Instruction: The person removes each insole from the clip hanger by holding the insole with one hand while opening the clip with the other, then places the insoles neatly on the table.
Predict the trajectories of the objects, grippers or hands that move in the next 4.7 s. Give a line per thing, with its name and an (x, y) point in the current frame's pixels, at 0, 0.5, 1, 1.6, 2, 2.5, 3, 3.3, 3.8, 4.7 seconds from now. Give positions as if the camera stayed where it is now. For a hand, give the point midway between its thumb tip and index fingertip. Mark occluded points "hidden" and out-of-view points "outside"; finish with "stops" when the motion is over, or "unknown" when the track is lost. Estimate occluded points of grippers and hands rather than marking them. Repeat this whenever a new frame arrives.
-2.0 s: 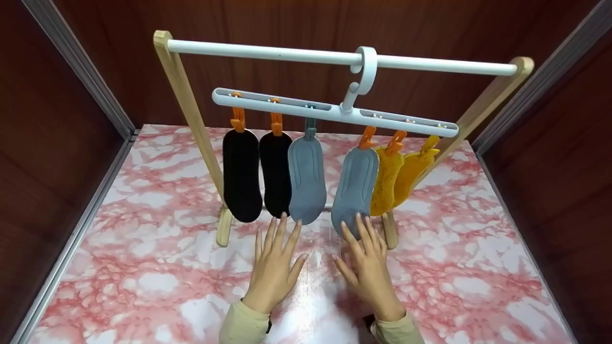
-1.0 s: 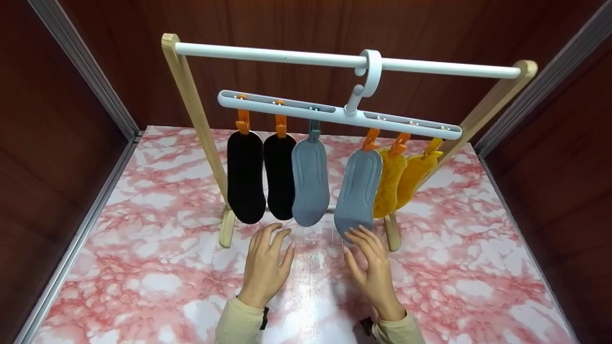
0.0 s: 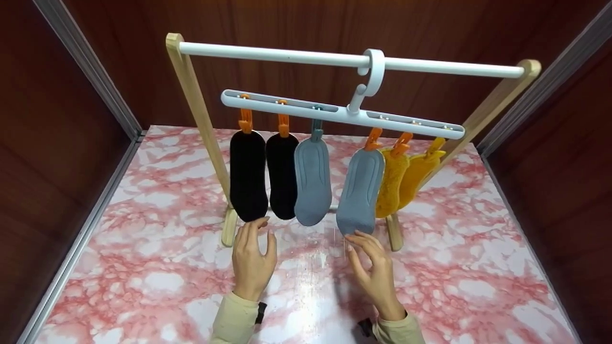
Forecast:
left hand: (275, 222) (266, 219) (259, 216) (251, 210) (248, 207) (237, 203) (234, 197) (234, 191) (238, 186) (249, 183)

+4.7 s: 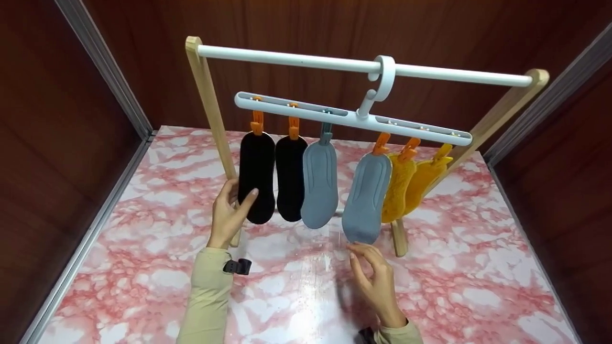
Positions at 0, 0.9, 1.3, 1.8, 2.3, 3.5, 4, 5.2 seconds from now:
right hand: (355, 248) (355, 249) (353, 247) (345, 241) (332, 233) (328, 217) (320, 204) (299, 179)

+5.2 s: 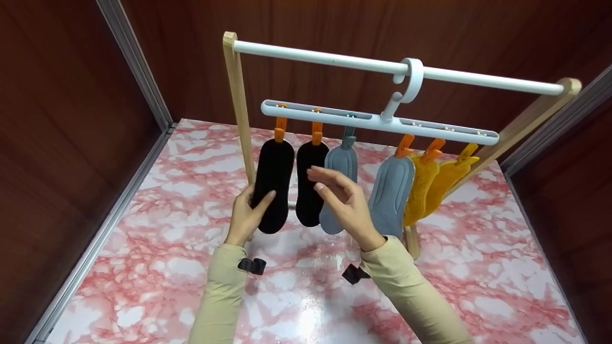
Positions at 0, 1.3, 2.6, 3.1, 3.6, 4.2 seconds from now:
right hand: (320, 176) (309, 158) (290, 134) (283, 129) stops

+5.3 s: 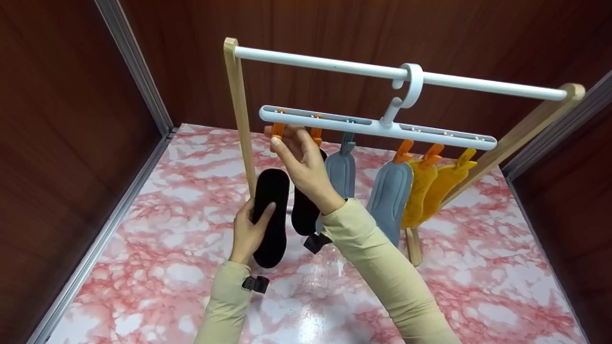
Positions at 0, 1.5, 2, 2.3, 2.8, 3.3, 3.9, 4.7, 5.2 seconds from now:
black insole: (273, 218) (275, 244) (277, 253) (278, 255) (281, 257) stops
black insole: (303, 205) (303, 205) (303, 205) (303, 205) (303, 205) (303, 205) (303, 205) (303, 205) (308, 193)
left hand: (277, 201) (275, 225) (278, 231) (278, 233) (277, 233) (277, 237) (279, 242) (303, 215) (313, 203)
right hand: (279, 130) (275, 136) (276, 140) (279, 142) (283, 144) (286, 145) (288, 144) (293, 145) (300, 154)

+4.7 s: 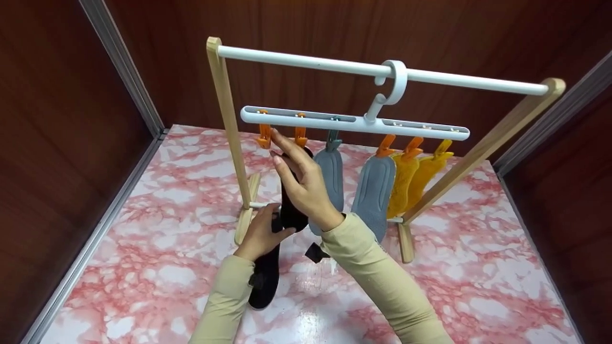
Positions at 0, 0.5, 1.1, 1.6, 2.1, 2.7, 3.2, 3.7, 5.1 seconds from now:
black insole: (291, 204) (289, 192) (294, 187) (295, 187) (294, 188) (293, 190) (293, 191) (293, 190) (291, 203)
left hand: (293, 215) (303, 202) (304, 193) (305, 190) (295, 188) (297, 191) (301, 193) (301, 181) (297, 193)
right hand: (279, 145) (286, 153) (311, 151) (314, 149) (316, 144) (311, 134) (310, 126) stops

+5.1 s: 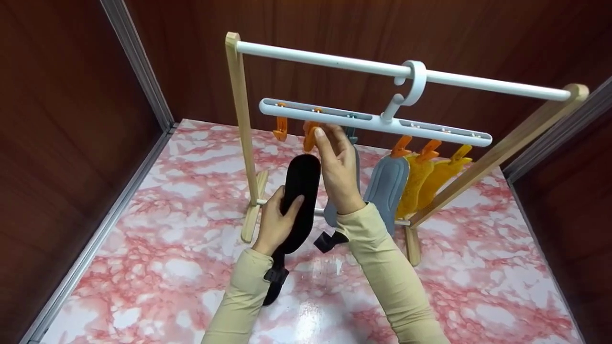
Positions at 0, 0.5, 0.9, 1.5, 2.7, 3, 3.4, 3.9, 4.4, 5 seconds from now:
black insole: (301, 202) (295, 208) (289, 215) (280, 233) (278, 243) (278, 247) stops
left hand: (307, 192) (301, 198) (295, 201) (283, 208) (279, 216) (279, 221) (279, 227) (278, 228) stops
right hand: (320, 123) (318, 126) (318, 122) (312, 128) (310, 134) (310, 136) (311, 136) (312, 136) (314, 135) (322, 136)

